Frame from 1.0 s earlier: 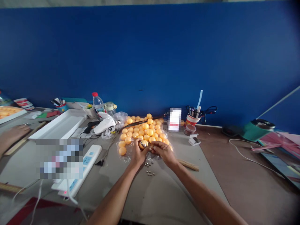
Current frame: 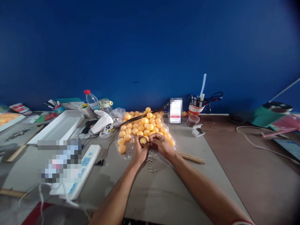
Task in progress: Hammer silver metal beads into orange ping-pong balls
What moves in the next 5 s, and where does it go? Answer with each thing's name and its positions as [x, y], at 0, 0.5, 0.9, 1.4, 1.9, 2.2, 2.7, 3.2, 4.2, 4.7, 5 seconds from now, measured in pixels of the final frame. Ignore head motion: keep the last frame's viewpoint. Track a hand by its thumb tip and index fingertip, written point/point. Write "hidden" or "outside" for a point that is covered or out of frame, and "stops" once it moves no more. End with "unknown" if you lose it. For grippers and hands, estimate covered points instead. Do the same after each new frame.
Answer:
wooden-handled hammer: [181, 155] [181, 155] [181, 155] [181, 155] [181, 155] [181, 155] [181, 155] [181, 155] [181, 155] [181, 155] [174, 157]
right hand: [149, 140]/[151, 139] [146, 142]/[149, 143] [146, 142]/[149, 143] [146, 143]/[149, 145] [147, 144]/[148, 145] [147, 145]/[148, 145] [147, 144]/[148, 146] [147, 144]/[149, 144] [150, 140]/[151, 140] [152, 143]/[152, 144] [162, 150]/[160, 150]

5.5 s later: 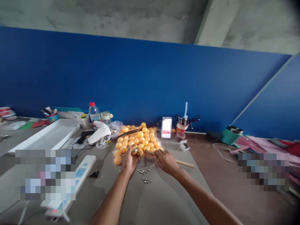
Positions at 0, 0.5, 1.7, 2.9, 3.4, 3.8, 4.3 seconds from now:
wooden-handled hammer: [173, 161] [159, 159] stops
right hand: [158, 156]/[155, 156] [147, 156]/[146, 155] [147, 157]/[146, 155] stops

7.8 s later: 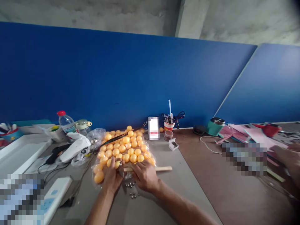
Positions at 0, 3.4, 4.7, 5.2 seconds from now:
wooden-handled hammer: [144, 169] [145, 175] [150, 170] [138, 171]
right hand: [132, 172]/[130, 168] [133, 194]/[129, 187] [145, 171]/[143, 170] [132, 171]/[133, 170]

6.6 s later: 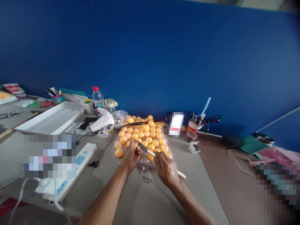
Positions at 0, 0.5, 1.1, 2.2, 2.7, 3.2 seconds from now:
left hand: [133, 137]/[138, 143] [135, 137]/[138, 142] [135, 137]/[138, 143] [140, 139]/[138, 142] stops

